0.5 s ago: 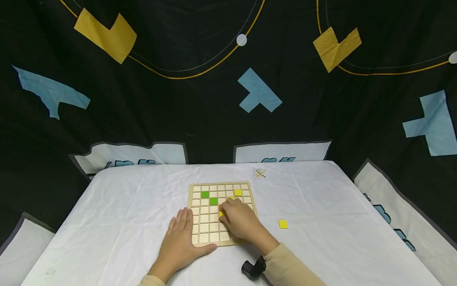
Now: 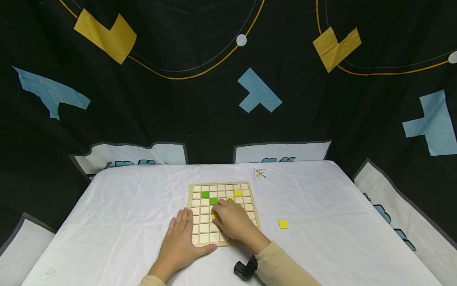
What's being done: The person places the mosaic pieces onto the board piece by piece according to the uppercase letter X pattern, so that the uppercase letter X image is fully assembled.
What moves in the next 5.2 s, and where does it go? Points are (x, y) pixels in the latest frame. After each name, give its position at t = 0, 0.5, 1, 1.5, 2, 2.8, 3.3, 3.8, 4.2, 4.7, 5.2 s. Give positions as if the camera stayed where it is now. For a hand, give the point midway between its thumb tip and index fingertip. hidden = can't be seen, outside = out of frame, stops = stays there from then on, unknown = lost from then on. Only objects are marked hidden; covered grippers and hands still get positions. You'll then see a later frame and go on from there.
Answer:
yellow square mosaic tile: (283, 224) (283, 224) (283, 224) (283, 224) (283, 224) (282, 223) (267, 218) (228, 221) (206, 228) stops
right hand: (208, 216) (206, 217) (206, 218) (223, 214) (260, 215) (276, 225) (261, 219) (223, 222) (203, 229) stops

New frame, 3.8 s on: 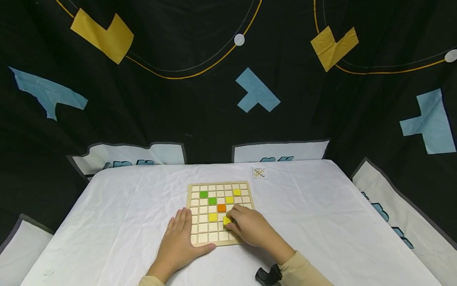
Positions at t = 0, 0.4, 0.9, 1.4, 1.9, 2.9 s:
yellow square mosaic tile: (227, 221) (205, 228) stops
right hand: (222, 221) (201, 228) stops

